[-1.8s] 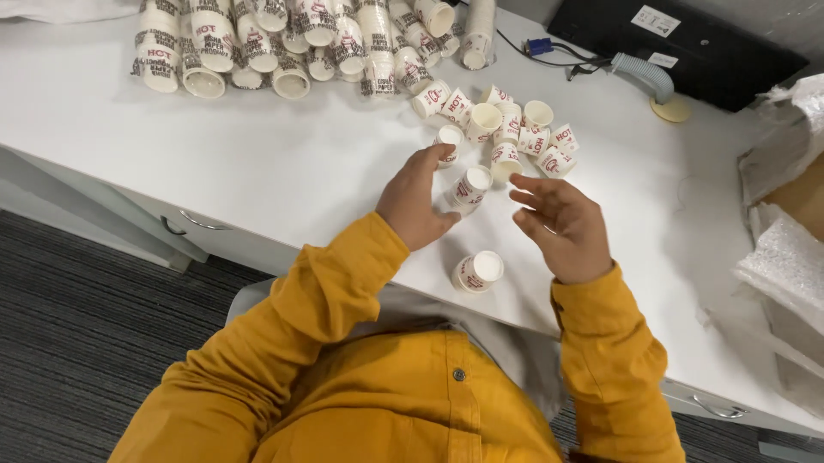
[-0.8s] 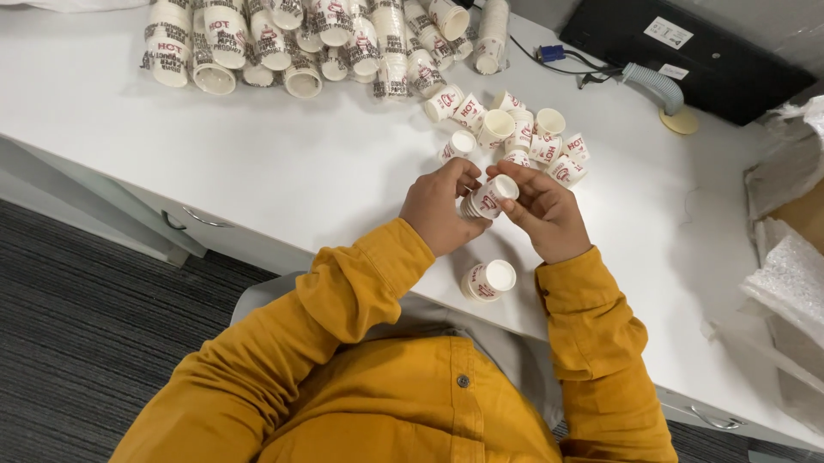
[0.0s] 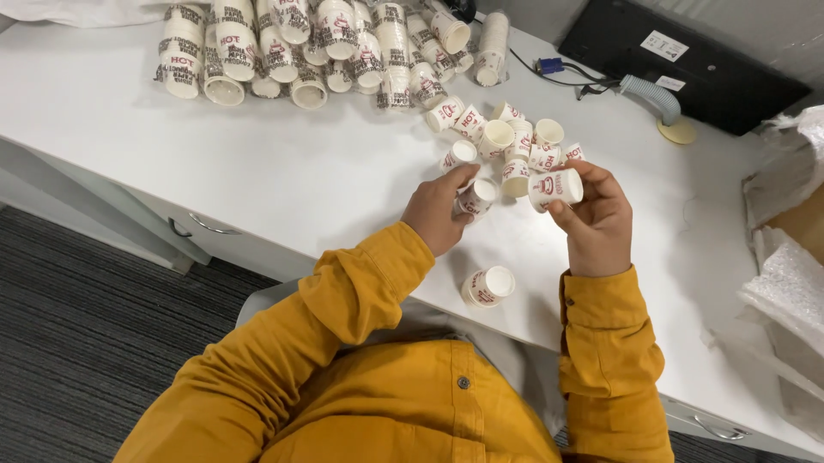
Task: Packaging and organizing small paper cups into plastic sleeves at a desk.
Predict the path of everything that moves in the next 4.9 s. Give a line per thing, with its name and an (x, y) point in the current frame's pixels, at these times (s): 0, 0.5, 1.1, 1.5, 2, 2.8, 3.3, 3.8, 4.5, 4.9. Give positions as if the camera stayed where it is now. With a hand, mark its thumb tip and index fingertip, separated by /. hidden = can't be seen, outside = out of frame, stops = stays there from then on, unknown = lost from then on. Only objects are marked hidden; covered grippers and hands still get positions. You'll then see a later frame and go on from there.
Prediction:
white paper cup with red print: (555, 189) (544, 239) (536, 257) (532, 267) (521, 277) (518, 281) (510, 276) stops
white paper cup with red print: (479, 197) (479, 197) (479, 197) (479, 197) (479, 197) (479, 197) (479, 197) (479, 197) (488, 197) (516, 182)
left hand: (472, 219)/(476, 176) (529, 274)/(550, 227) (514, 270)/(521, 241) (508, 283)/(524, 249) (491, 280)/(513, 256) (489, 282)/(518, 259) (481, 285)/(506, 264) (472, 227)/(465, 154) (474, 225)/(472, 178) (466, 218)/(470, 172)
right hand: (550, 202)/(569, 166) (523, 252)/(564, 213) (535, 277)/(553, 231) (526, 289)/(544, 245) (516, 300)/(533, 260) (514, 303)/(530, 264) (506, 297)/(518, 260) (520, 221)/(531, 180) (481, 212)/(487, 181) (511, 197)/(523, 164)

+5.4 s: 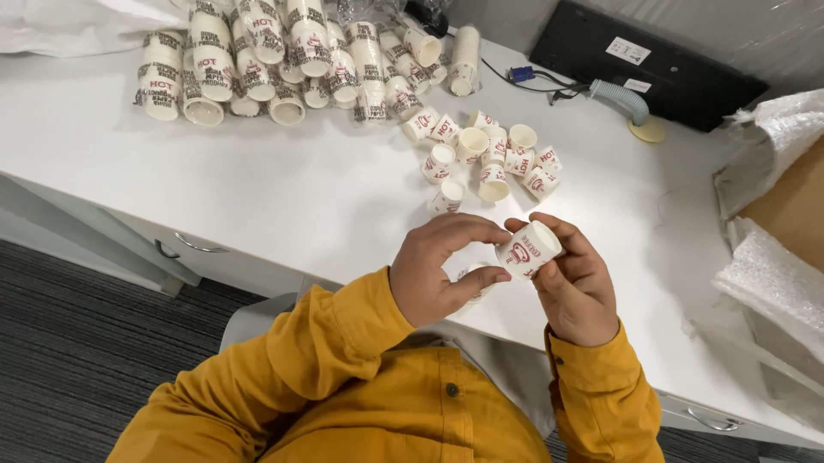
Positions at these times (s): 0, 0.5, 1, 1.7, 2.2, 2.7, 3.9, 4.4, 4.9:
white paper cup with red print: (528, 250) (524, 267) (515, 266) (500, 279) (489, 274) (481, 283) (481, 283) (481, 283) hidden
white paper cup with red print: (447, 197) (447, 197) (447, 197) (447, 197) (447, 197) (447, 197) (536, 238) (526, 274) (520, 270)
left hand: (504, 277)/(501, 235) (511, 295)/(513, 243) (494, 269)/(515, 231) (471, 277)/(500, 256) (474, 275)/(490, 261) (435, 219)/(443, 169) (457, 217)/(458, 179) (506, 289)/(526, 256) (503, 282)/(521, 242)
right hand: (548, 265)/(537, 217) (521, 287)/(540, 259) (523, 283)/(541, 261) (503, 298)/(517, 268) (489, 297)/(504, 264) (524, 227)/(528, 195) (524, 250)/(549, 204) (534, 288)/(536, 251) (498, 301)/(541, 266)

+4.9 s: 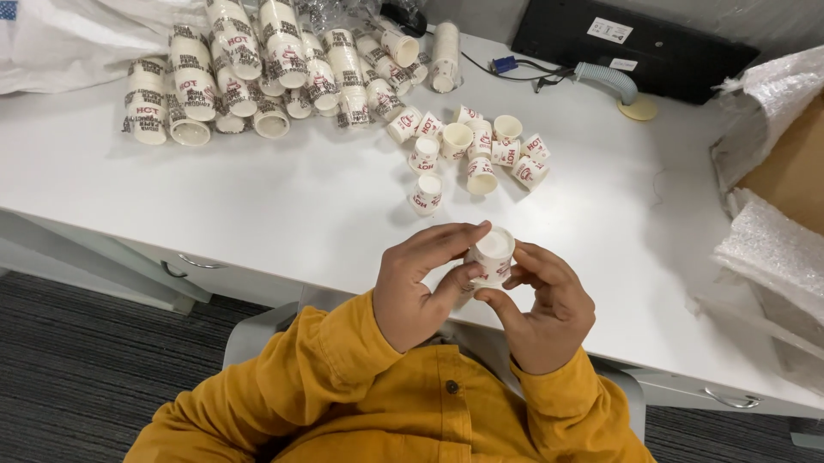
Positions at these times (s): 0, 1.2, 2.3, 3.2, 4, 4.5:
white paper cup with red print: (491, 256) (473, 264) (457, 272) (457, 272) (457, 272) hidden
white paper cup with red print: (426, 194) (426, 194) (426, 194) (477, 171) (502, 243) (490, 253)
white paper cup with red print: hidden hidden hidden (433, 198) (416, 191) (416, 191)
left hand: (479, 270)/(490, 228) (458, 270)/(481, 244) (425, 222)/(400, 159) (432, 227)/(421, 182) (489, 287)/(494, 244) (468, 275)/(480, 226)
right hand: (480, 289)/(518, 251) (491, 281)/(500, 247) (480, 224)/(486, 183) (476, 185)/(487, 151) (504, 258)/(524, 225) (515, 269)/(523, 236)

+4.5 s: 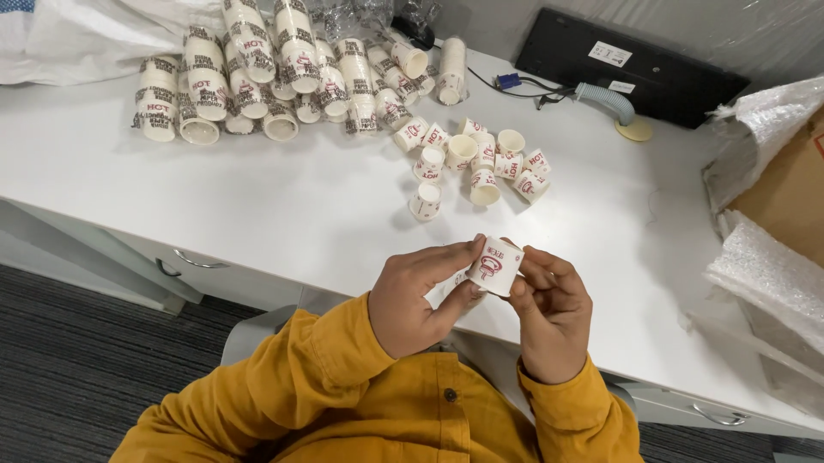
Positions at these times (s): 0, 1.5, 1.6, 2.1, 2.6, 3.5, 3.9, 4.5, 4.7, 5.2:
white paper cup with red print: (494, 265) (488, 273) (486, 275) (481, 281) stops
white paper cup with red print: (425, 202) (425, 202) (425, 202) (425, 202) (425, 202) (458, 222) (468, 212) (473, 207) (477, 213) (521, 213)
left hand: (471, 285)/(486, 238) (472, 282)/(486, 256) (469, 281)/(485, 258) (461, 285)/(477, 267) (464, 288)/(470, 272) (455, 244)/(456, 208) (467, 243)/(450, 197) (459, 226)/(448, 203) (454, 224)/(446, 210) (423, 200)/(420, 191)
right hand: (516, 282)/(525, 250) (502, 288)/(507, 260) (501, 289)/(505, 262) (494, 294)/(491, 269) (483, 298)/(488, 270) (458, 240)/(458, 203) (474, 226)/(477, 197) (477, 227)/(490, 187) (480, 226)/(489, 195) (530, 223)/(536, 191)

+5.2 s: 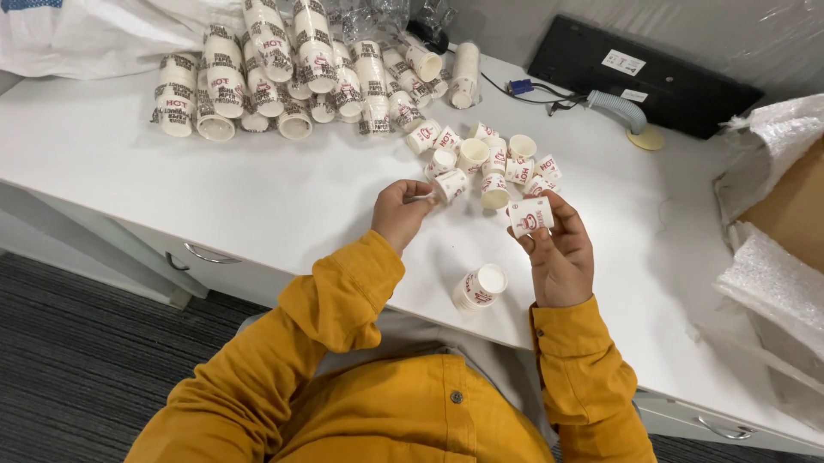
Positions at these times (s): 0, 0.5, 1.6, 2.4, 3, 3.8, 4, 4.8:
white paper cup with red print: (530, 216) (530, 264) (507, 277) (513, 270) (502, 267) (488, 279) stops
left hand: (431, 202)/(428, 193) (506, 288)/(506, 235) (495, 290)/(515, 248) (496, 281)/(518, 233) (486, 274)/(508, 236) (469, 283)/(490, 259) (470, 282)/(487, 262) (453, 216)/(476, 194)
right hand: (539, 227)/(545, 194) (540, 280)/(554, 240) (528, 294)/(537, 271) (524, 288)/(541, 256) (511, 287)/(531, 254) (493, 301)/(497, 281) (491, 300)/(495, 279) (498, 250)/(496, 214)

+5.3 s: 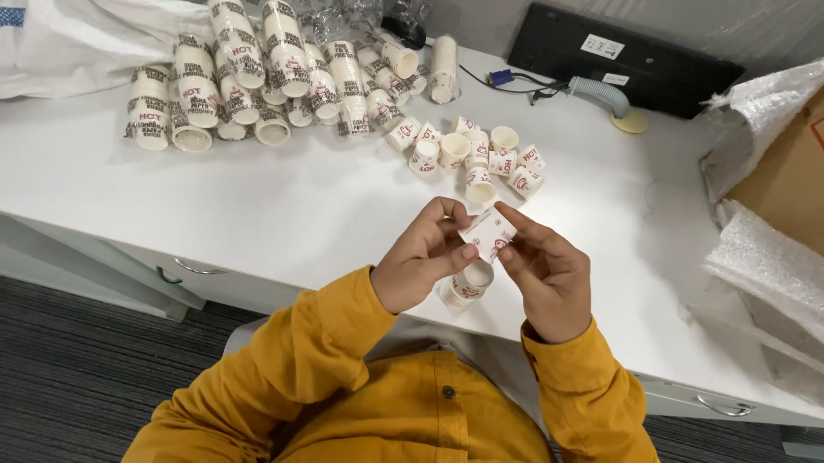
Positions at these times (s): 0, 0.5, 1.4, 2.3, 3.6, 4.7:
white paper cup with red print: (488, 233) (501, 270) (494, 271) (483, 276) (470, 285) (470, 285)
white paper cup with red print: (479, 186) (479, 186) (479, 186) (479, 186) (476, 195) (490, 254)
left hand: (474, 253)/(471, 225) (484, 282)/(478, 272) (481, 278)/(496, 239) (471, 283)/(483, 260) (475, 219)/(477, 177) (482, 275)/(493, 219)
right hand: (503, 253)/(501, 216) (521, 275)/(519, 242) (504, 285)/(511, 245) (495, 294)/(506, 265) (489, 223)/(493, 192) (517, 266)/(517, 242)

